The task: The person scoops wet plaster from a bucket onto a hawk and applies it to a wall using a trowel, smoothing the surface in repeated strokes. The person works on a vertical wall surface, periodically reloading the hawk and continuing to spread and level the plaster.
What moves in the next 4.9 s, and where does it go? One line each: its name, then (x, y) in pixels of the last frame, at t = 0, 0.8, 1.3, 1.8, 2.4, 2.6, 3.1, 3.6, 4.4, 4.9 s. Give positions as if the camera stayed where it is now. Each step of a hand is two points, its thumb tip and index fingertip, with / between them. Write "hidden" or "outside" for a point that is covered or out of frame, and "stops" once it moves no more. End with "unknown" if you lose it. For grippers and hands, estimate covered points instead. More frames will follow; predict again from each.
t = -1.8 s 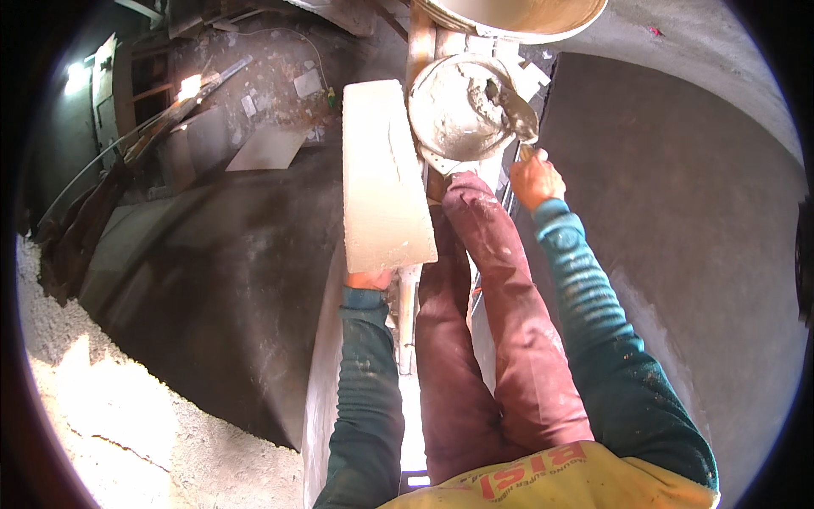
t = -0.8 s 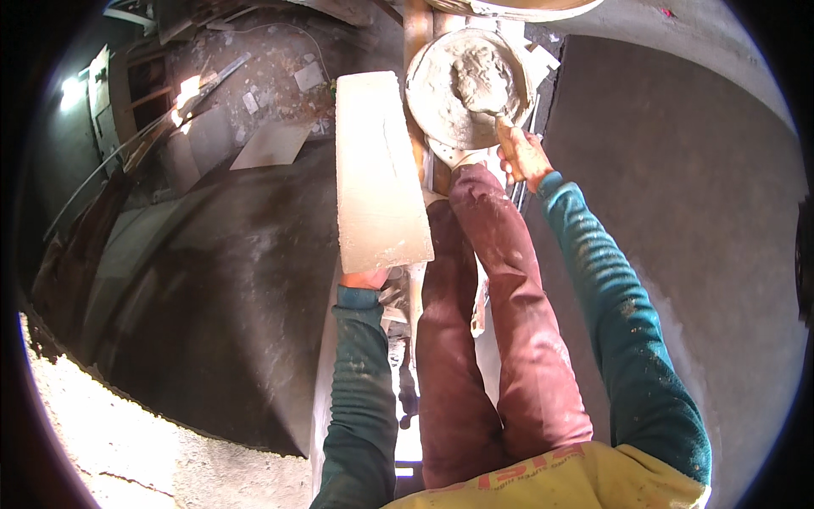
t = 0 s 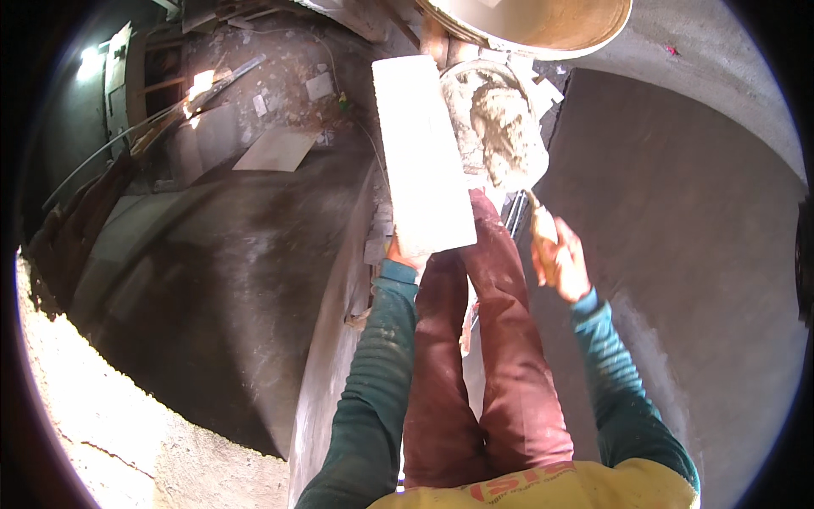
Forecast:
red rectangular plastering float: (422, 155) (434, 137) (425, 148) (415, 180) (429, 183) (404, 170) (399, 155) (372, 175) hidden (143, 120)
wooden-handled metal trowel: (519, 165) (507, 215) (527, 157) (501, 145) (519, 140) (503, 133) (550, 193) stops
left hand: (443, 229)/(435, 201) (475, 220)/(459, 184) (455, 237)/(438, 196) (424, 273)/(402, 226) (419, 276)/(385, 219) (410, 287)/(368, 217) (451, 302)/(395, 226) (428, 312)/(444, 283) (410, 263)/(416, 237) (378, 294)/(385, 271)
right hand: (552, 243)/(539, 238) (471, 322)/(495, 286) (533, 268)/(540, 241) (491, 169)/(504, 122) (523, 177)/(519, 157) (491, 157)/(495, 130) (458, 132)/(387, 127) (429, 169)/(359, 148) unknown

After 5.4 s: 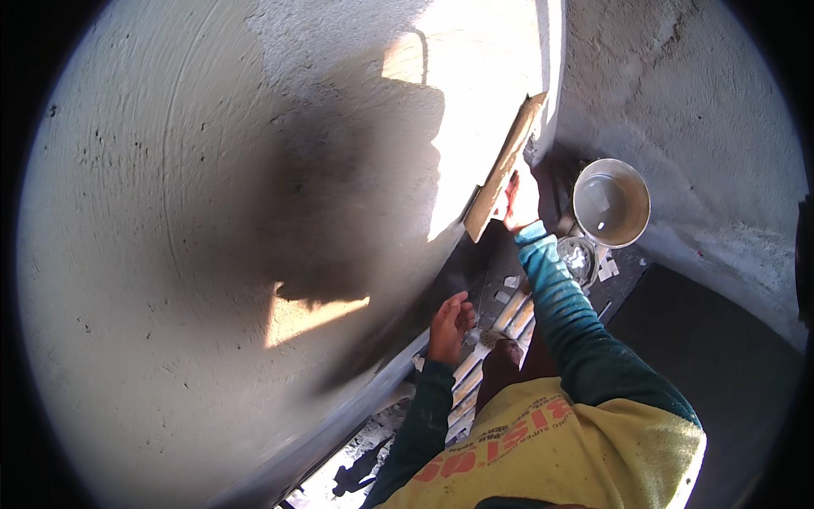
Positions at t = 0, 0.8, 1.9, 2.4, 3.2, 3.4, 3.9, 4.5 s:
red rectangular plastering float: (504, 168) (501, 116) (412, 125) (495, 143) (519, 157) (521, 132) outside (532, 24)
left hand: (455, 301)/(464, 293) (493, 300)/(502, 297) (481, 289)/(490, 286) (456, 304)/(465, 300) (465, 315)/(473, 311) (477, 307)/(485, 303) (494, 284)/(502, 281) (483, 278)/(493, 275)
right hand: (518, 156)/(503, 166) (519, 113)/(517, 142) (413, 165)/(425, 166) (486, 172)/(467, 166) (538, 146)/(517, 150) (541, 125)/(523, 129) outside (525, 31)/(535, 40)

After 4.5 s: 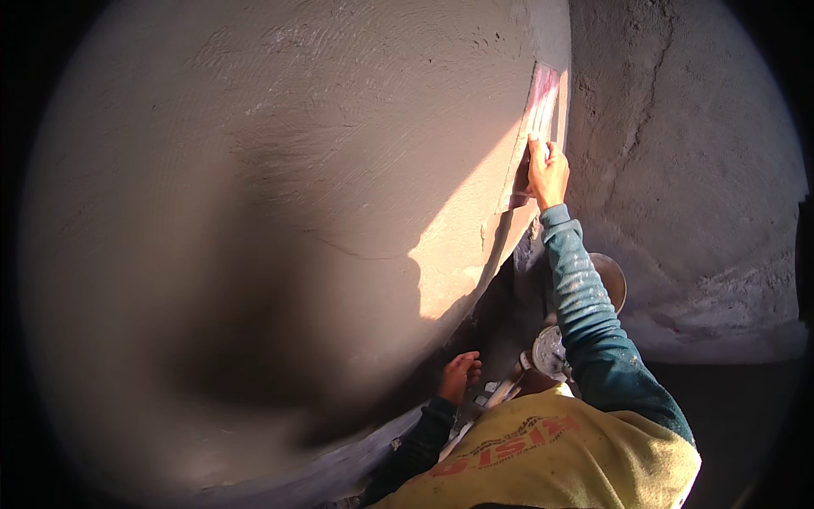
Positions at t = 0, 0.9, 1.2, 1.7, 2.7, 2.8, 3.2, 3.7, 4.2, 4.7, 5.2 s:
red rectangular plastering float: (534, 137) (520, 239) (505, 230) (294, 289) (484, 258) (439, 271) (490, 299) (493, 281) (353, 310) (519, 238) (519, 185)
left hand: (470, 356)/(478, 355) (461, 395)/(468, 396) (450, 392)/(456, 391) (443, 398)/(448, 395) (435, 419)/(440, 420) (434, 417)/(440, 418) (430, 413)/(435, 414) (435, 416)/(439, 416) (432, 413)/(436, 413) (461, 393)/(465, 394) (468, 386)/(472, 386)
right hand: (529, 143)/(534, 150) (532, 231)/(514, 238) (521, 224)/(511, 240) (348, 318)/(350, 315) (490, 265)/(483, 272) (457, 279)/(450, 287) (479, 307)/(478, 298) (503, 279)/(492, 288) (391, 319)/(395, 317) (533, 234)/(522, 237) (537, 181)/(528, 196)

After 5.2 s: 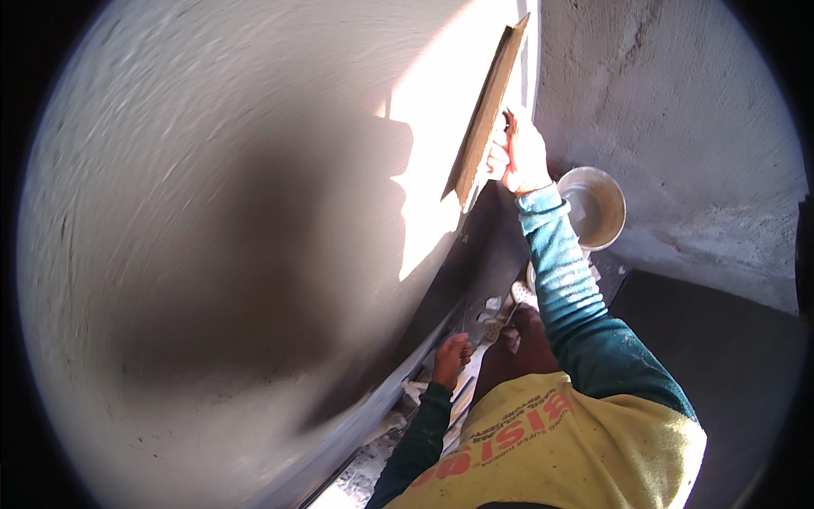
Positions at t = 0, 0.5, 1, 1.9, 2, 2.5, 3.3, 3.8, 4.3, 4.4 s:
red rectangular plastering float: (488, 112) (315, 194) outside outside outside (188, 442) (135, 319) hidden (170, 471) (124, 430)
left hand: (461, 339)/(466, 336) (443, 339)/(448, 327) (467, 340)/(471, 326) unknown
right hand: (512, 105)/(502, 125) (367, 208)/(357, 218) unknown

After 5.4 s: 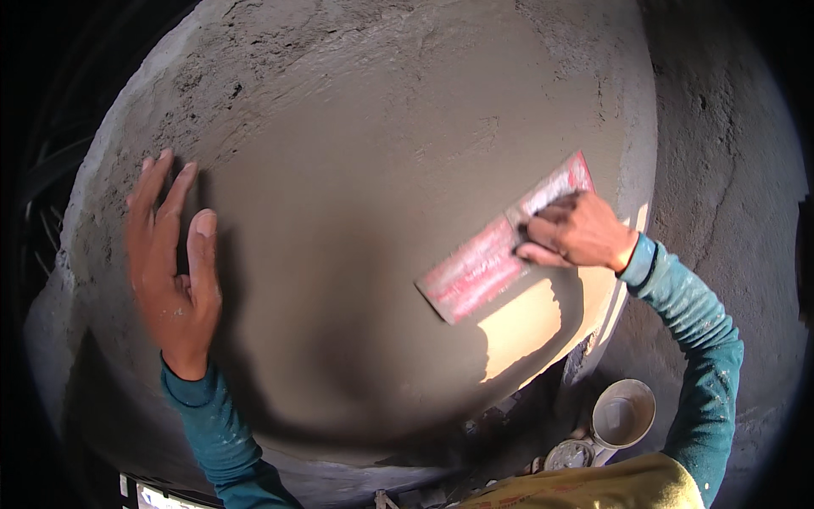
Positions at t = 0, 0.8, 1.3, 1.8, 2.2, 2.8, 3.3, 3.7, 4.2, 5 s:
red rectangular plastering float: (504, 242) (473, 74) (576, 70) (612, 102) (375, 226) (625, 122) (477, 162) (331, 296) (276, 201) (270, 278)
left hand: (206, 218)/(197, 172) (253, 213)/(246, 165) (244, 229)/(236, 179) (230, 221)/(223, 175) (216, 220)/(213, 166) (227, 270)/(223, 223) (208, 279)/(199, 237) (209, 297)/(193, 255) (177, 338)/(161, 303) (175, 357)/(160, 322)
right hand: (528, 246)/(528, 219) (488, 104)/(527, 122) (570, 58)/(591, 69) (615, 90)/(614, 108) (398, 251)/(428, 255) (640, 113)/(629, 134) (507, 152)/(512, 182) (362, 284)/(396, 286) (301, 216)/(314, 174) (297, 289)/(330, 274)

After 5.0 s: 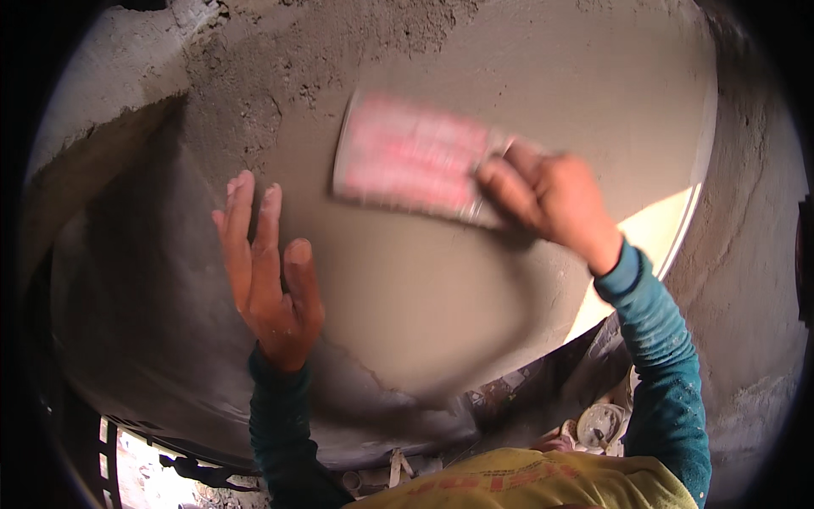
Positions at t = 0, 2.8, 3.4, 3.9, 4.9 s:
red rectangular plastering float: (445, 168) (422, 319) (455, 283) (417, 296) (358, 246)
left hand: (302, 243)/(278, 193) (280, 396)/(274, 352) (287, 379)/(283, 338) (296, 394)/(291, 358) (275, 400)/(272, 366)
right hand: (495, 179)/(516, 176) (434, 355)/(444, 340) (454, 340)/(449, 347) (421, 331)/(418, 342) (371, 287)/(406, 290)

